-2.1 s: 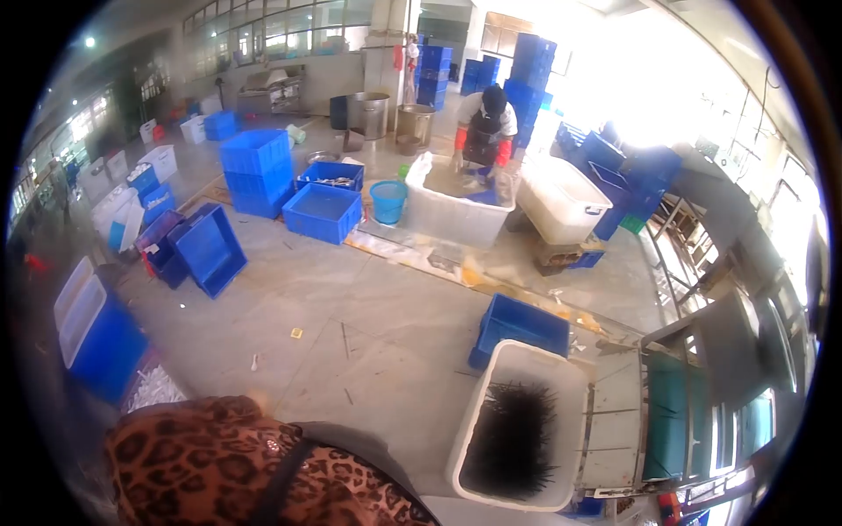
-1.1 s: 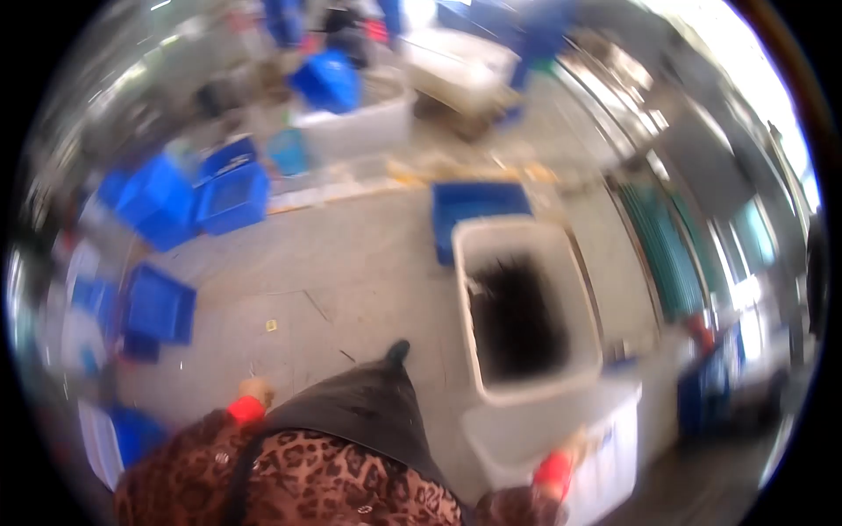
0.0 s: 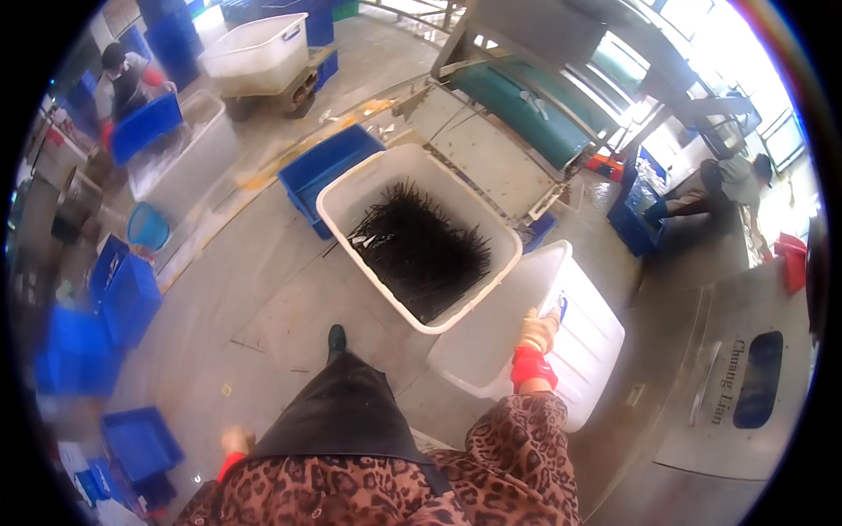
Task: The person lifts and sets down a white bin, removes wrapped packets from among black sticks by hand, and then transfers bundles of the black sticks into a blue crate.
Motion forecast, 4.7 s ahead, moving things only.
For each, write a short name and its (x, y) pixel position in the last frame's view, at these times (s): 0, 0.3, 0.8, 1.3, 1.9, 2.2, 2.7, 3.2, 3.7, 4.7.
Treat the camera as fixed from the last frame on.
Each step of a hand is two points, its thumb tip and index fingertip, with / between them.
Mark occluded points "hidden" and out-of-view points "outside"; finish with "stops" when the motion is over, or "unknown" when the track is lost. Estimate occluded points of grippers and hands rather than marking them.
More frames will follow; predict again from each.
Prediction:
empty white bin: (529, 335) (538, 335) (538, 334) (555, 336) (539, 344) (534, 336) (520, 316) (520, 318) (522, 318) (517, 314)
left hand: (245, 421)/(250, 426) (249, 423)/(255, 428) (260, 435)/(270, 441) (289, 439)/(292, 448) (317, 402)/(326, 403) (297, 408)/(307, 411) (273, 390)/(278, 394) (283, 394)/(289, 400) (312, 398)/(315, 404) (299, 424)/(298, 428)
right hand: (532, 317)/(559, 317) (534, 319)/(559, 318) (532, 316)/(558, 314) (543, 314)/(568, 312) (529, 320)/(552, 315) (533, 330)/(561, 328) (528, 343)/(544, 346) (520, 344)/(537, 345) (542, 341)/(563, 340) (538, 335)/(542, 333)

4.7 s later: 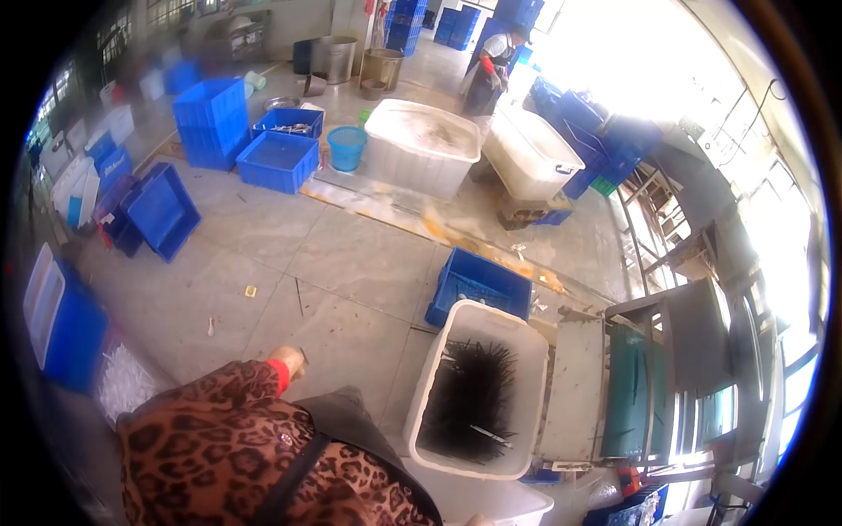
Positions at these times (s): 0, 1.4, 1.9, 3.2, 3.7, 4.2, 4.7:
white bin of black sticks: (478, 391) (478, 391) (478, 391) (478, 391) (478, 402) (477, 402) (444, 401)
empty white bin: (484, 500) (509, 506) (511, 509) (494, 477) (489, 471) (471, 475) (470, 482)
left hand: (299, 392)/(293, 391) (322, 357)/(317, 365) (290, 344)/(286, 350) (420, 391)/(403, 391) (437, 402)/(421, 400) (425, 401)/(417, 400) (388, 384)/(381, 383)
right hand: (480, 524)/(483, 525) (488, 509)/outside (489, 513)/outside outside (499, 523)/outside (496, 518)/outside outside

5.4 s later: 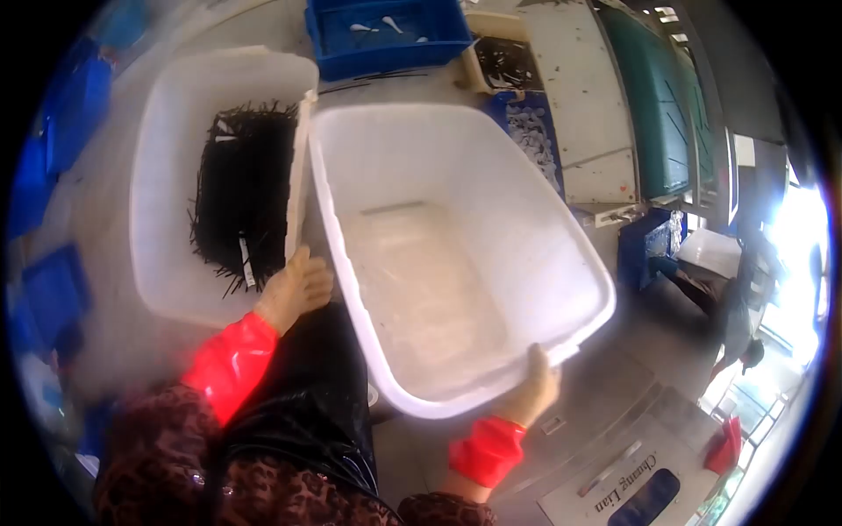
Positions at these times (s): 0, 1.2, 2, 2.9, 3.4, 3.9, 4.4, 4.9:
white bin of black sticks: (226, 188) (239, 187) (204, 201) (221, 213) (192, 225) (114, 189) (100, 175) (83, 160)
empty white bin: (450, 256) (462, 175) (408, 136) hidden hidden hidden hidden hidden
left hand: (304, 254)/(318, 268) (360, 179)/(346, 188) (167, 325)/(167, 334) (192, 340)/(194, 339) (181, 383)/(191, 386) (127, 345)/(137, 344) (91, 308)/(101, 308) (50, 275)/(58, 282)
right hand: (535, 356)/(544, 344) (471, 267)/(464, 281) (322, 226)/(338, 226) (300, 69)/(317, 57) (281, 51)/(297, 42) (165, 22)/(178, 9) (121, 32)/(135, 18) (142, 22)/(157, 14)

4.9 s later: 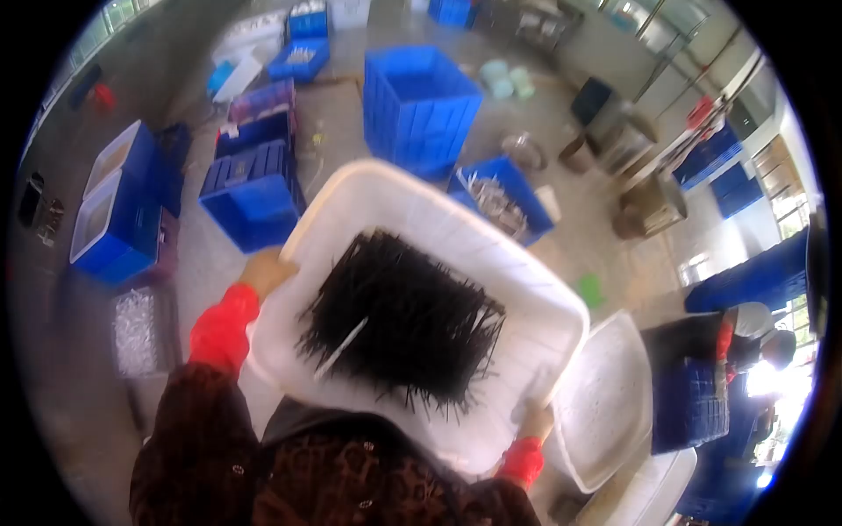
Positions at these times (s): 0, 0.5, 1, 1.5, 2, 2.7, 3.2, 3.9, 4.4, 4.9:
white bin of black sticks: (410, 320) (422, 307) (439, 316) (440, 317) (455, 312) (434, 314) (427, 313) (417, 311) (434, 329) (437, 304)
white wrapped packet: (341, 348) (341, 348) (341, 348) (341, 348) (341, 348) (341, 348) (341, 348) (377, 357) (426, 375) (380, 303)
left hand: (295, 272)/(286, 266) (343, 218)/(332, 219) (373, 179)/(348, 163) (353, 174)/(342, 164) (391, 210)/(368, 197) (388, 204)/(361, 202) unknown
right hand: (528, 409)/(531, 409) (531, 409)/(532, 409) (542, 404)/(551, 419) (538, 405)/(543, 423) (553, 394)/(560, 410) (545, 394)/(556, 409) unknown

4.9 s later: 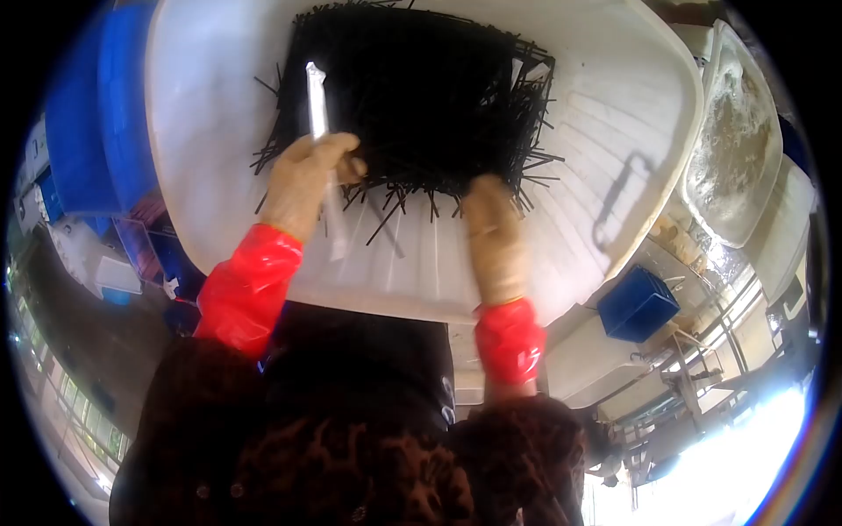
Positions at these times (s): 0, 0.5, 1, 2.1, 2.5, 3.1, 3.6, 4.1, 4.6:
white wrapped packet: (324, 155) (303, 156) (313, 140) (305, 143) (307, 141) (433, 194) (242, 237) (145, 368) (172, 308)
handful of black sticks: hidden hidden hidden hidden (522, 77) (484, 152) (318, 485) outside (133, 447)
left hand: (339, 145)/(353, 152) (333, 123)/(336, 130) (333, 113)/(338, 116) (322, 114)/(327, 115) (320, 116)/(328, 113) (410, 186)/(424, 172) (213, 435)/(239, 399) outside (136, 433)/(154, 415)
right hand: (469, 211)/(485, 193) (443, 150)/(466, 126) (485, 100)/(488, 98) (452, 61)/(475, 74) (491, 96)/(505, 93) (475, 123)/(461, 118) outside/(292, 417) unknown

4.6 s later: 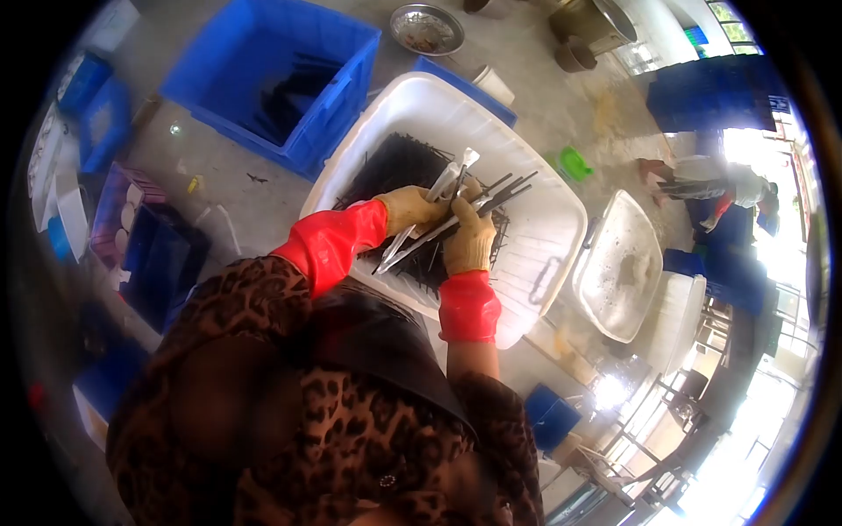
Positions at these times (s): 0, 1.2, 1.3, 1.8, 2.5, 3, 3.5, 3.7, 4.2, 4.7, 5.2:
white wrapped packet: (424, 210) (408, 192) (414, 181) (421, 180) (416, 225) (457, 224) (475, 222) (472, 221) (450, 225) (443, 223) (461, 212)
handful of black sticks: (471, 214) (478, 256) (480, 259) (453, 249) (495, 294) (503, 260) hidden hidden hidden hidden hidden
white wrapped packet: hidden hidden hidden hidden hidden hidden hidden hidden (513, 217) (508, 211) (582, 209)
left hand: (452, 217)/(448, 227) (425, 201)/(436, 210) (432, 178)/(445, 186) (438, 169)/(460, 175) (439, 237)/(446, 245) (484, 232)/(480, 241) (486, 218)/(481, 227) (478, 220)/(479, 230) (460, 226)/(456, 232) (452, 226)/(451, 231) (474, 217)/(471, 224)
right hand: (462, 209)/(468, 190) (474, 248)/(474, 232) (483, 241)/(482, 228) (434, 253)/(427, 251) (488, 296)/(481, 279) (479, 269)/(468, 265) (529, 255)/(529, 255) (525, 243)/(525, 247) (503, 233)/(500, 229) (504, 221)/(503, 226) (594, 216)/(590, 217)

